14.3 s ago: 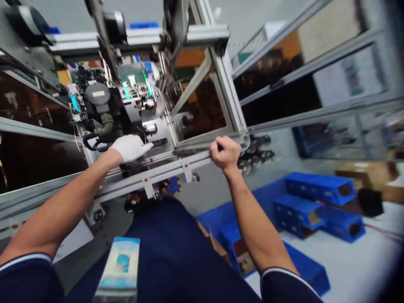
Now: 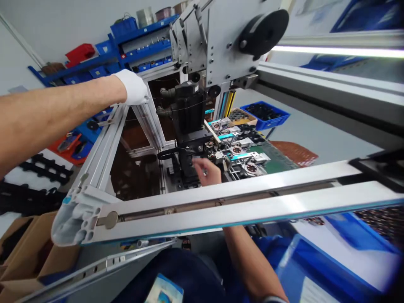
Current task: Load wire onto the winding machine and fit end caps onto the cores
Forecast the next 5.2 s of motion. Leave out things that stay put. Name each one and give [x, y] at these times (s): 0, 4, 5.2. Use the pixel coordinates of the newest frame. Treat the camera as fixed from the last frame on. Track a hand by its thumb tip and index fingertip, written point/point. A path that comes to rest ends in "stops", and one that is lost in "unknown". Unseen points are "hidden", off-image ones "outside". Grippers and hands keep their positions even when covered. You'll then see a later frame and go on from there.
blue plastic bin with yellow and white paper: [335, 274] outside outside
right hand: [196, 164]/[191, 162] outside outside

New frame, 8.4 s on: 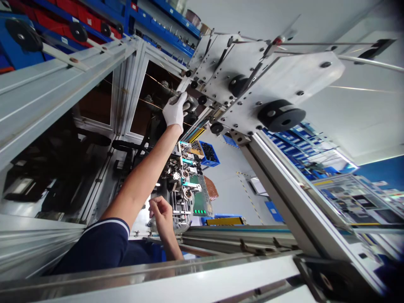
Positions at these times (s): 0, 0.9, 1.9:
left hand: [186, 85]/[183, 95] [187, 93]/[186, 95] [198, 96]/[198, 98]
right hand: [150, 201]/[150, 207] [150, 200]/[150, 207] [198, 113]/[199, 111]

